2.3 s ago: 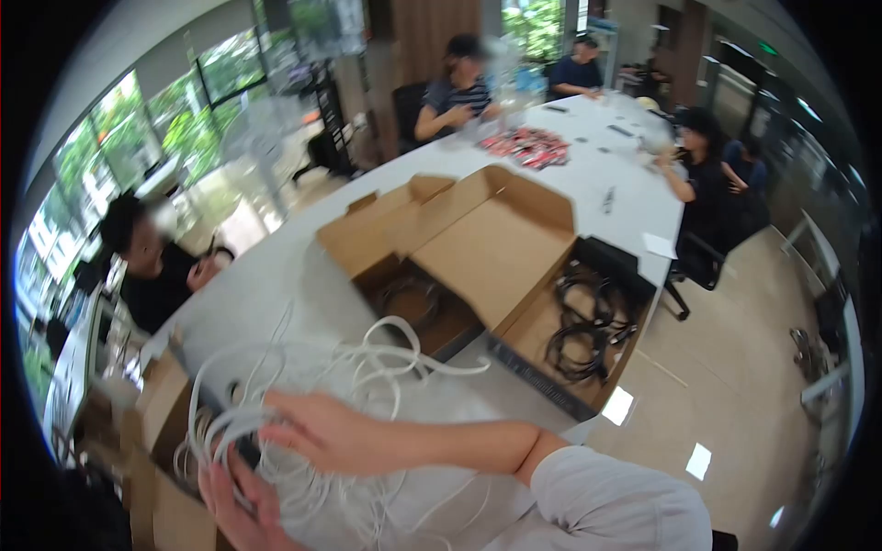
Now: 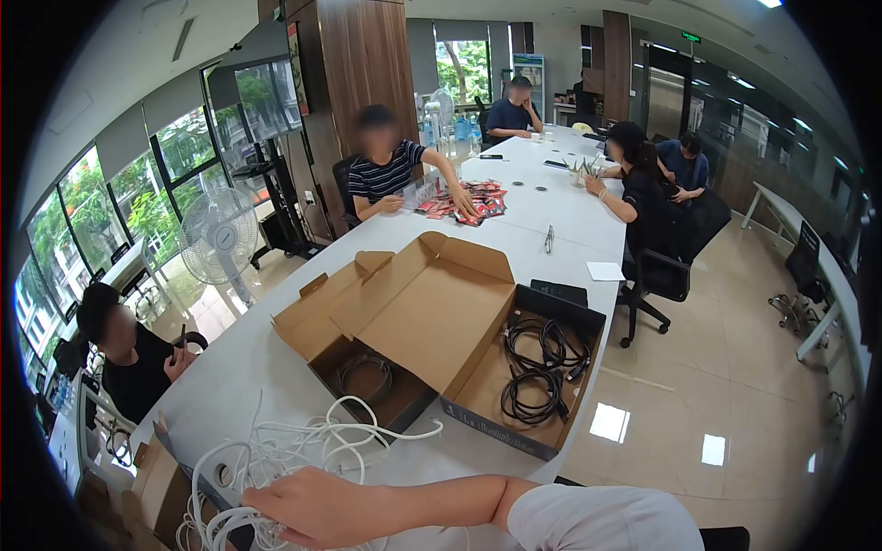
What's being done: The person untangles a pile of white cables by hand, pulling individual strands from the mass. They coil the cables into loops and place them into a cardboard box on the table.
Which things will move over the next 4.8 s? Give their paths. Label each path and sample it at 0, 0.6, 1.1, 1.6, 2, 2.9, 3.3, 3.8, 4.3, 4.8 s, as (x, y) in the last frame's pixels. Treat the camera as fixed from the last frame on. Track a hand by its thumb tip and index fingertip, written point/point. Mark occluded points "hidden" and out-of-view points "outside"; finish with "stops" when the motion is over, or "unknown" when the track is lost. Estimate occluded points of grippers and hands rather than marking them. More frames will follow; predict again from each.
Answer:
coiled white cable: (237, 530) (235, 511) (240, 522) (247, 523) (251, 527) (262, 523) (269, 521) (264, 529) (262, 490) (290, 434)
right hand: (283, 526)/(260, 497) (272, 505)/(268, 494) (285, 526)/(270, 504) (293, 522)/(275, 505) (284, 519)/(260, 499) unknown

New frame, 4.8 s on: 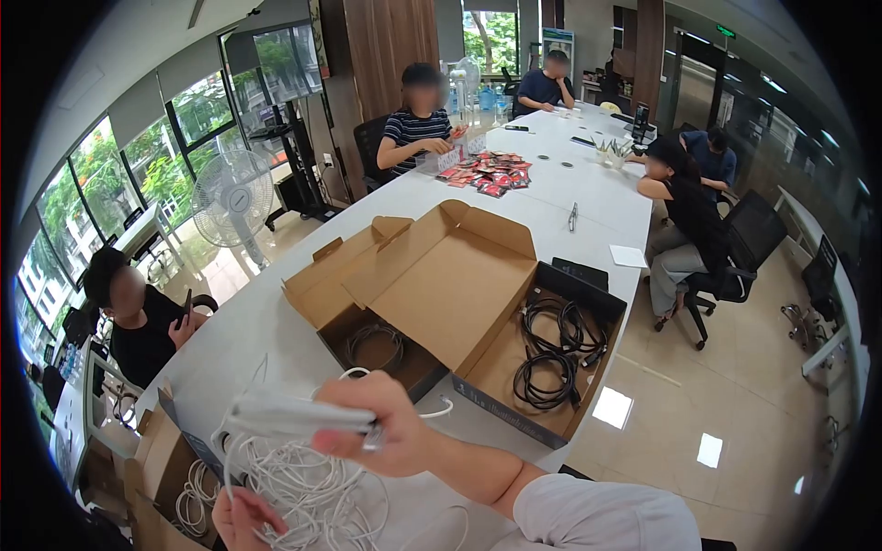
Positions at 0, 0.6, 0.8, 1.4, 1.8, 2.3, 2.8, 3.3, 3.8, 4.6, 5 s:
coiled white cable: (292, 417) (245, 461) (248, 476) (234, 484) (233, 488) (227, 479) (220, 462) (227, 458) (267, 512) (259, 500) (245, 497)
left hand: (230, 500)/(253, 497) (219, 500)/(234, 490) (220, 503)/(235, 493) (211, 515)/(236, 518) (212, 518)/(226, 510) (204, 515)/(205, 490) (232, 524)/(215, 477) (226, 522)/(211, 490) (240, 549)/(259, 515) (238, 521)/(239, 501) (222, 535)/(240, 536)
right hand: (311, 452)/(322, 441) (268, 535)/(260, 515) (260, 530)/(260, 525) (271, 542)/(236, 516) outside/(251, 546) (277, 546)/(239, 524) (263, 535)/(213, 492) (248, 521)/(216, 491) (257, 500)/(250, 479) (255, 495)/(232, 472) (248, 473)/(244, 478)

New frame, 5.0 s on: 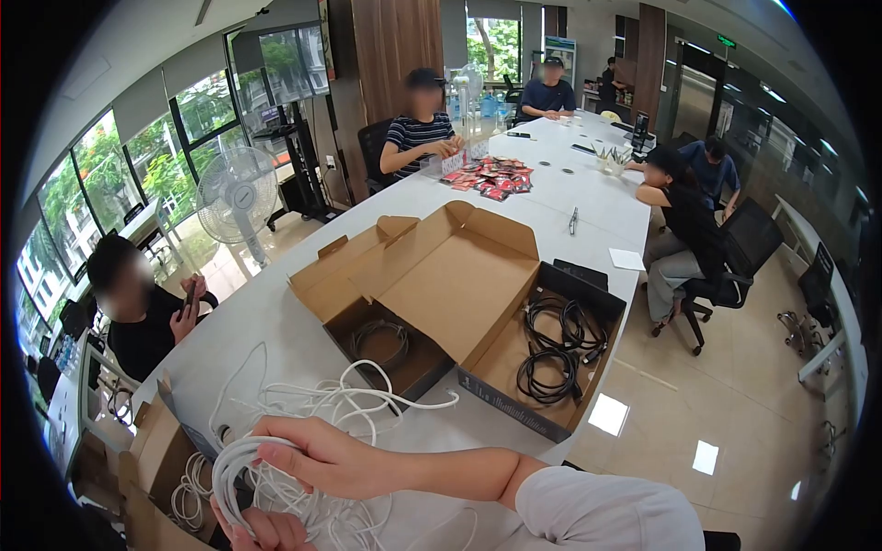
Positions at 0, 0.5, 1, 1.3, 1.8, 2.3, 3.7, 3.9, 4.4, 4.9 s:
coiled white cable: (255, 479) (257, 469) (248, 475) (247, 486) (263, 482) (261, 472) (178, 512) (184, 509) (204, 493) (226, 481)
left hand: (228, 521)/(247, 523) (234, 504)/(224, 464) (214, 500)/(210, 478) (218, 514)/(210, 484) (204, 518)/(211, 471) (260, 526)/(259, 482) outside outside (176, 545)/outside (225, 511)/(252, 524)
right hand: (261, 452)/(255, 460) (265, 446)/(270, 433) (266, 459)/(264, 444) (265, 471)/(265, 455) (276, 453)/(269, 440) (275, 435)/(271, 437) (253, 517)/(236, 485) (242, 472)/(228, 466) (254, 420)/(254, 431) (270, 418)/(256, 394)

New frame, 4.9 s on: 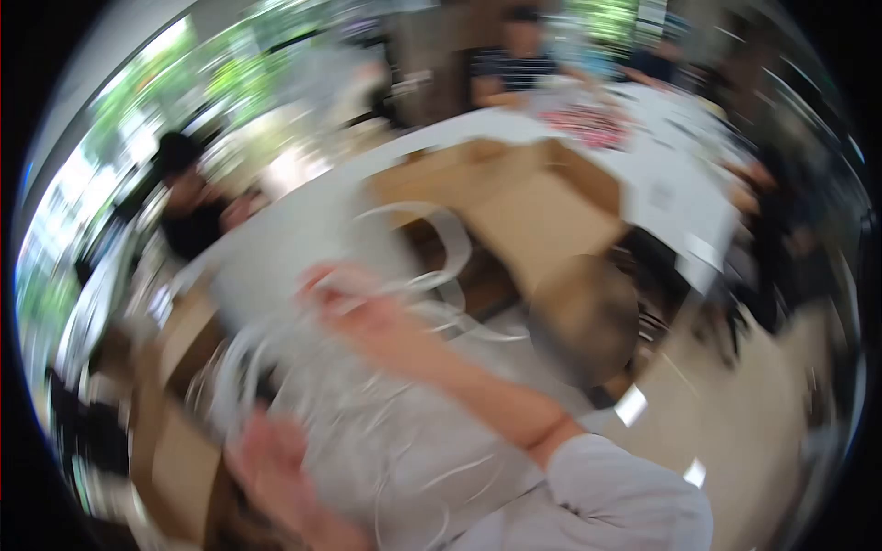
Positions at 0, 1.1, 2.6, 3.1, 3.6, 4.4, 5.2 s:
coiled white cable: (255, 386) (214, 425) hidden hidden (292, 380) (218, 398) (312, 390)
left hand: (246, 421)/(274, 439) (159, 475)/(192, 490) unknown
right hand: (325, 317)/(313, 288) (312, 335)/(292, 367) unknown

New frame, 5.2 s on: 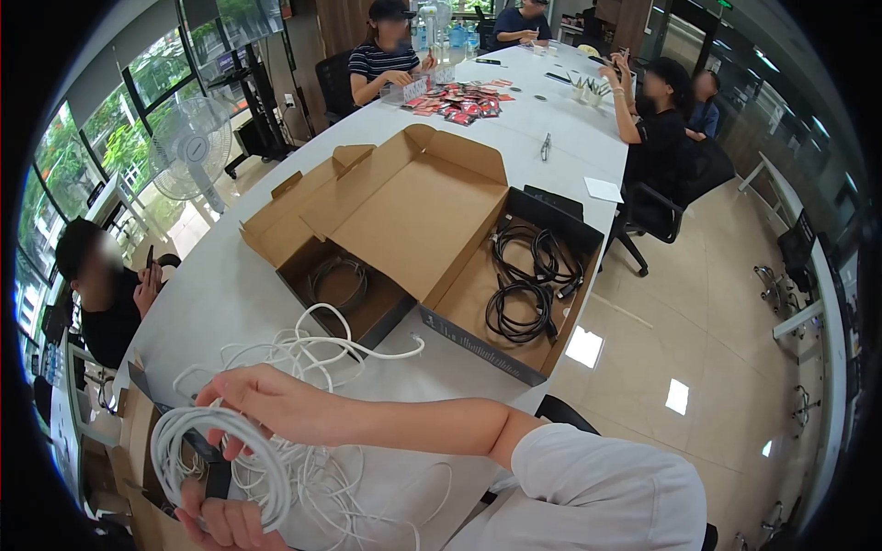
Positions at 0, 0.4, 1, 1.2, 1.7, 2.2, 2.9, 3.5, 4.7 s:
coiled white cable: (218, 466) (214, 436) (238, 438) (236, 438) (248, 436) (222, 449) (235, 341) (278, 268) (258, 435)
left hand: (171, 520)/(184, 514) (190, 511)/(203, 487) (242, 460)/(241, 452) (243, 440)/(240, 434) (252, 453)/(243, 452) (224, 442)/(185, 450) (198, 449)/(202, 440) (323, 539)/(315, 525) (298, 492)/(249, 440)
right hand: (218, 381)/(211, 416) (226, 383)/(223, 380) (241, 432)/(201, 403) (243, 425)/(195, 408) (257, 419)/(204, 430) (248, 422)/(205, 440) (265, 272)/(256, 246) (309, 245)/(300, 207) (268, 398)/(216, 397)

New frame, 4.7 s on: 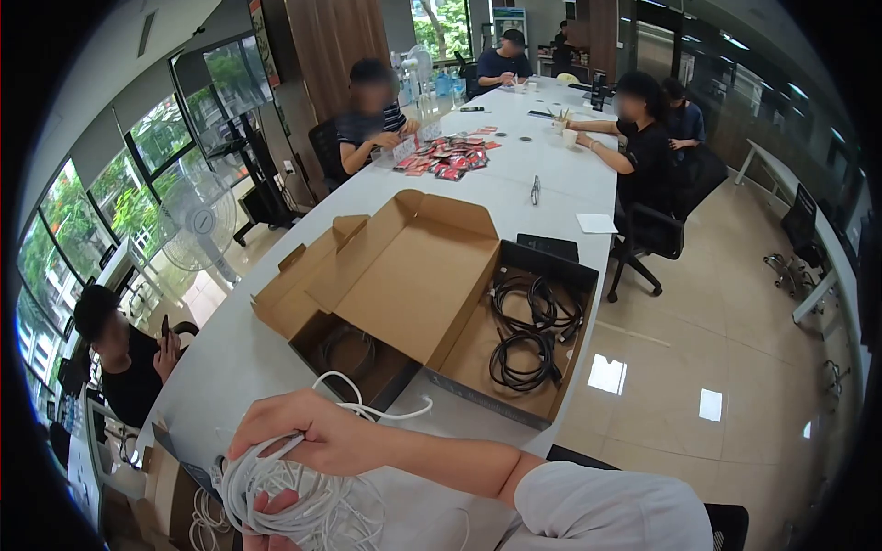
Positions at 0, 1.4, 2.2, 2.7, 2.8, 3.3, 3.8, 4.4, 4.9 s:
coiled white cable: (276, 489) (246, 515) (253, 519) (234, 525) (222, 528) (175, 547) (243, 503) (244, 507) (245, 494)
left hand: (313, 536)/(269, 494) outside outside outside outside outside (317, 540)/(278, 536) (333, 512)/(293, 493) (252, 541)/(251, 526)
right hand: (282, 460)/(238, 459) (259, 505)/(220, 465) (245, 500)/(258, 504) (258, 530)/(237, 503) (269, 544)/(227, 498) (309, 474)/(287, 462) (241, 415)/(227, 444) (238, 493)/(204, 465) (254, 524)/(203, 463)

